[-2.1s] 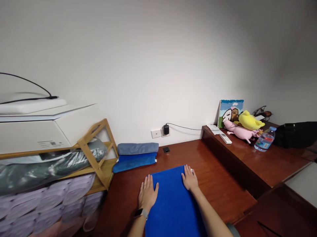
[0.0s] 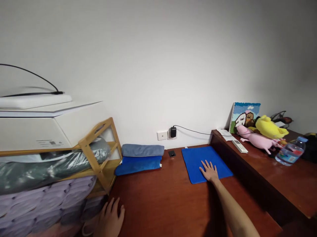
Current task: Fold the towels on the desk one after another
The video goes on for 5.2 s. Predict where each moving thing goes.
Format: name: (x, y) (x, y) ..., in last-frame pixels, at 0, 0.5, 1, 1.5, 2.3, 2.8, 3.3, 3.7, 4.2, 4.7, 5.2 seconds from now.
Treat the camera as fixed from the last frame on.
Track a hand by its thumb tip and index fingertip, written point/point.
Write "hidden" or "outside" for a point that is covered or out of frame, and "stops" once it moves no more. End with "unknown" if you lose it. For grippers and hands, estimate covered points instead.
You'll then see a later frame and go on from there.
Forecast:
gray-blue towel with lettering: (143, 150) (143, 150) (143, 150) (143, 150) (134, 148) (55, 236) outside outside outside outside outside
left hand: (121, 208)/(119, 198) (117, 209)/(120, 203) (120, 208)/(119, 199) (119, 210)/(119, 201) (119, 212)/(120, 202) (132, 201)/(127, 190) unknown
right hand: (200, 167)/(202, 161) (201, 163)/(202, 157) (201, 164)/(203, 158) (161, 163)/(160, 166) (145, 130)/(146, 130) (119, 75)/(137, 93) outside/(302, 140) (244, 213)/(241, 205) (243, 230)/(237, 215) (227, 212)/(226, 213) (217, 192)/(213, 184)

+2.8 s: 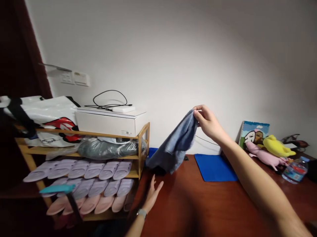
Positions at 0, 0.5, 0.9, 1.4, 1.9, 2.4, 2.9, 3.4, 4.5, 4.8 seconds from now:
gray-blue towel with lettering: (176, 148) (203, 191) (190, 214) (191, 218) (187, 219) (191, 221) (192, 212) (192, 205) stops
right hand: (193, 109)/(191, 112) (273, 141)/(263, 139) (245, 210)/(244, 205) (245, 225)/(240, 214) (231, 206)/(230, 209) (223, 192)/(221, 186) (226, 196)/(226, 189) (181, 190)/(180, 182) (216, 185)/(220, 180) (212, 186)/(212, 179)

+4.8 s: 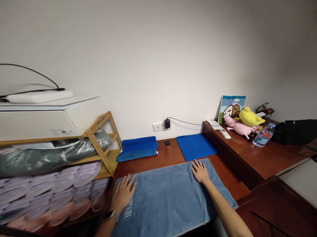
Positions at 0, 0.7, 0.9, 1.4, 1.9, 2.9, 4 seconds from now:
left hand: (134, 184)/(133, 176) (152, 180)/(153, 172) (150, 181)/(149, 172) (136, 184)/(135, 174) (130, 187)/(128, 178) (130, 186)/(128, 177) (132, 183)/(128, 174)
right hand: (193, 168)/(193, 161) (174, 172)/(174, 164) (174, 169)/(175, 163) (197, 167)/(199, 160) (191, 166)/(192, 160) (176, 168)/(176, 162) (206, 168)/(206, 162)

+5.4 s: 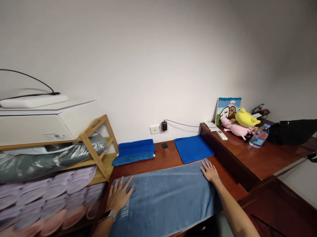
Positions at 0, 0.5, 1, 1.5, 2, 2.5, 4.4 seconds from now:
left hand: (132, 187)/(130, 178) (123, 211)/(126, 198) unknown
right hand: (201, 168)/(202, 162) (206, 178)/(205, 170) (221, 192)/(221, 182) (204, 194)/(203, 183) (194, 191)/(193, 179) (184, 183)/(184, 173) (204, 169)/(204, 163)

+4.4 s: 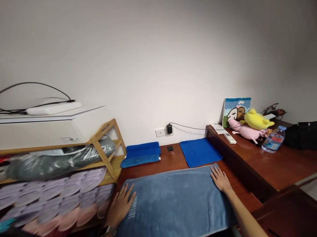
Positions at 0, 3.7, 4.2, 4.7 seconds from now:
gray-blue towel with lettering: (173, 203) (143, 216) (141, 217) (133, 221)
right hand: (211, 174)/(211, 167) (124, 190)/(120, 193) (122, 187)/(119, 188) (125, 178)/(129, 175)

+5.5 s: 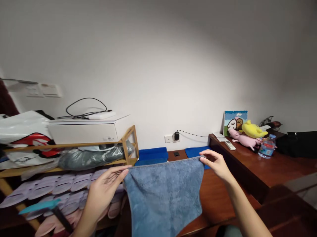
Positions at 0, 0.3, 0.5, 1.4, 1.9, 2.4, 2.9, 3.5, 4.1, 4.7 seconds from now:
gray-blue towel with lettering: (166, 196) (177, 199) (177, 199) (175, 203) stops
left hand: (128, 173)/(127, 170) (140, 170)/(137, 169) (153, 165)/(153, 166) (166, 213)/(165, 199) (175, 214)/(173, 198) (180, 211)/(177, 196) (176, 201)/(174, 190) (171, 192)/(169, 182) (169, 184)/(166, 176) (166, 179)/(164, 172)
right hand: (201, 160)/(200, 157) (210, 162)/(209, 160) (196, 159)/(196, 159) (186, 202)/(186, 189) (187, 206)/(189, 192) (185, 211)/(187, 196) (183, 198)/(183, 189) (179, 187)/(179, 180) (179, 178)/(180, 173) (183, 176)/(184, 171)

